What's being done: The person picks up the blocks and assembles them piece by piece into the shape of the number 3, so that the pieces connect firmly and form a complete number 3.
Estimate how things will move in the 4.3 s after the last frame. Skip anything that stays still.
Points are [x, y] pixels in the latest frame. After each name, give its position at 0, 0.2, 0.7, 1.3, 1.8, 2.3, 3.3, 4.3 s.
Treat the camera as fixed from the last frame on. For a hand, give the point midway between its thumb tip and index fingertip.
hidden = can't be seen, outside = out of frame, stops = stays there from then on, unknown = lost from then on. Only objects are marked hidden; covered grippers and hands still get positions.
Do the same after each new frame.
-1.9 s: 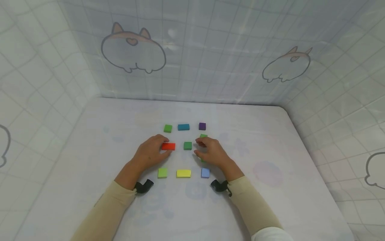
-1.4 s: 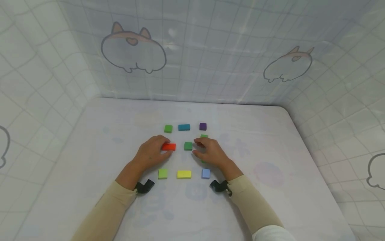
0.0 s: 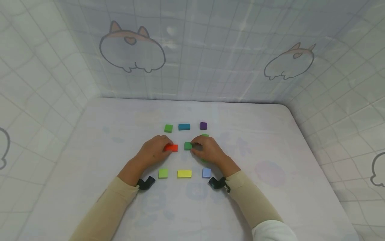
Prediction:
red rectangular block: [171, 148] [172, 148] [173, 148] [176, 147] [178, 147] stops
left hand: [165, 149] [166, 149] [166, 150] [170, 150] [171, 149] [172, 149] [172, 146] [179, 147]
right hand: [185, 148] [185, 148] [185, 149] [184, 149] [185, 149] [185, 149] [194, 140] [201, 139]

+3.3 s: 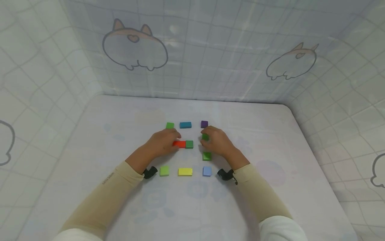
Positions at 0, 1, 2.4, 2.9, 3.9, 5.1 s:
green square block: [205, 137] [206, 136] [196, 138] stops
right hand: [196, 138] [202, 138] [193, 140] [191, 140] [193, 137] [201, 158]

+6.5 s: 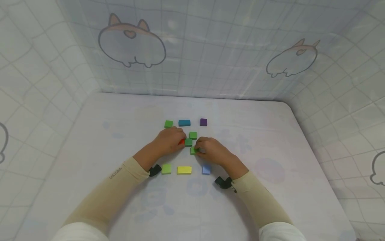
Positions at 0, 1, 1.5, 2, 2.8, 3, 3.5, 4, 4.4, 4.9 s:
light blue square block: [206, 170] [206, 170] [206, 170] [206, 170] [206, 170] [206, 170] [205, 169] [201, 167] [196, 163] [192, 161]
left hand: [178, 144] [179, 144] [179, 144] [179, 142] [177, 154] [179, 161] [181, 168] [182, 171] stops
right hand: [190, 153] [188, 153] [188, 152] [188, 152] [201, 160] [199, 165] [200, 171] [195, 171] [192, 168] [189, 167]

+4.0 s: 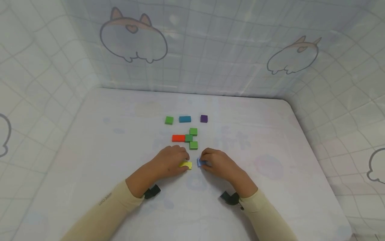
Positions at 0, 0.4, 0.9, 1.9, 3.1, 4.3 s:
light blue square block: [202, 163] [196, 159] [193, 157] [190, 154] stops
left hand: [182, 167] [182, 167] [182, 167] [178, 168] [177, 167] [175, 163]
right hand: [196, 167] [193, 164] [189, 163] [186, 160] stops

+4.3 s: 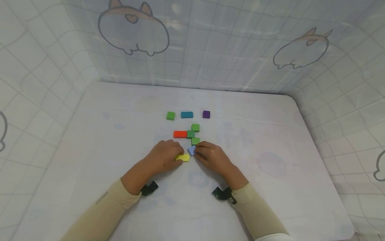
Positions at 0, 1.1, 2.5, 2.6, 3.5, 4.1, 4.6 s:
left hand: [177, 160] [175, 155] [174, 155] [174, 155] [175, 155] [174, 154] [167, 162]

